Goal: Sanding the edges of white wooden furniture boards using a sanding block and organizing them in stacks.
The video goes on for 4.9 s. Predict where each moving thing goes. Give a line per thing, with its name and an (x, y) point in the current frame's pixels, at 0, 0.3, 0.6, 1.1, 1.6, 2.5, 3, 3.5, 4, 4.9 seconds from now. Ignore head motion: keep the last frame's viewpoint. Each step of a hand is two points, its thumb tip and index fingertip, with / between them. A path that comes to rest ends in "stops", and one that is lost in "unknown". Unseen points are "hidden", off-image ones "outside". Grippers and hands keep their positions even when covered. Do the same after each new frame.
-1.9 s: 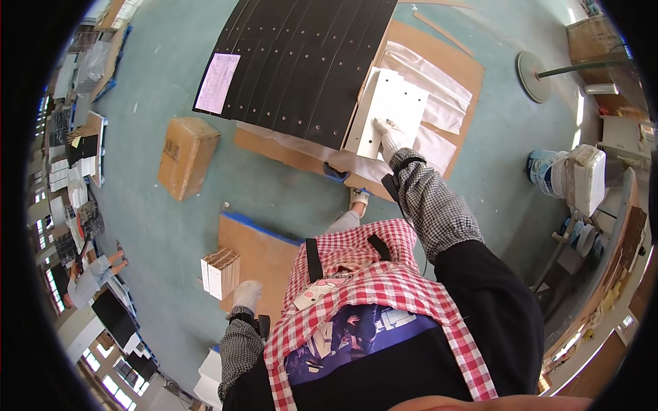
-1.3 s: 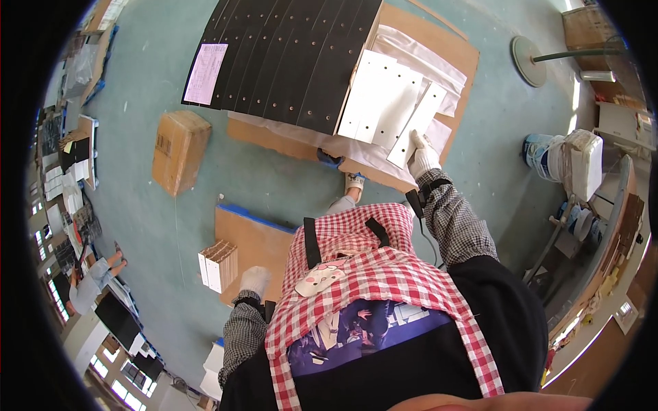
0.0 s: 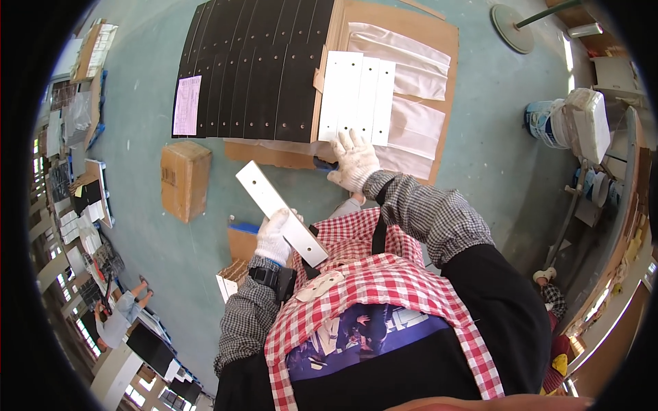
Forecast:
white wooden board with drilled holes: (282, 213) (269, 231) (265, 234) (266, 236) (271, 233) (274, 181) (254, 169) (241, 192) (237, 207) (235, 212)
white wooden board with drilled holes: (331, 96) (331, 96) (329, 92) (327, 91) (318, 93) (353, 121) (332, 185) (340, 98) (324, 91) (325, 89)
left hand: (282, 211)/(286, 209) (269, 229)/(276, 228) (265, 234)/(272, 232) (267, 235)/(272, 233) (272, 232)/(277, 229) (279, 187)/(300, 166) (260, 171)/(268, 160) (243, 191)/(253, 183) (237, 208)/(250, 199) (235, 214)/(249, 203)
right hand: (332, 174)/(338, 138) (344, 126)/(338, 108) (330, 151)/(322, 130) (324, 150)/(316, 130) (313, 160)/(302, 155) (413, 70)/(414, 58) (387, 204)/(384, 190) (342, 133)/(342, 134) (323, 129)/(335, 123) (327, 122)/(338, 107)

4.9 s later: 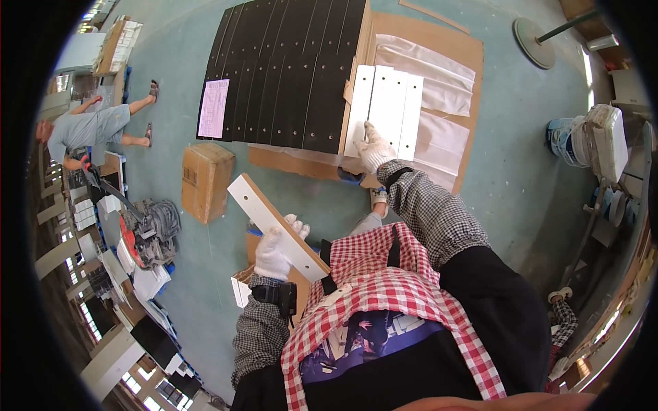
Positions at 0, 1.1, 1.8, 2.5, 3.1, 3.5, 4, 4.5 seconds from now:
white wooden board with drilled holes: (279, 228) (393, 160) (429, 157) (408, 159) hidden hidden hidden hidden
white wooden board with drilled holes: (360, 110) (365, 130) (365, 130) (365, 130) hidden hidden hidden hidden
left hand: (276, 229)/(288, 218) (347, 195)/(347, 186) (301, 274)/(304, 271) (323, 314)/(327, 320) (338, 343)/(341, 345) (325, 375)/(327, 372) (288, 353)/(287, 350) (262, 333)/(260, 329)
right hand: (361, 142)/(370, 127) (394, 164)/(399, 147) (417, 157)/(425, 149) (433, 245)/(442, 243) (290, 298)/(297, 295) (230, 317)/(239, 310) (167, 298)/(167, 291) (199, 332)/(197, 329)

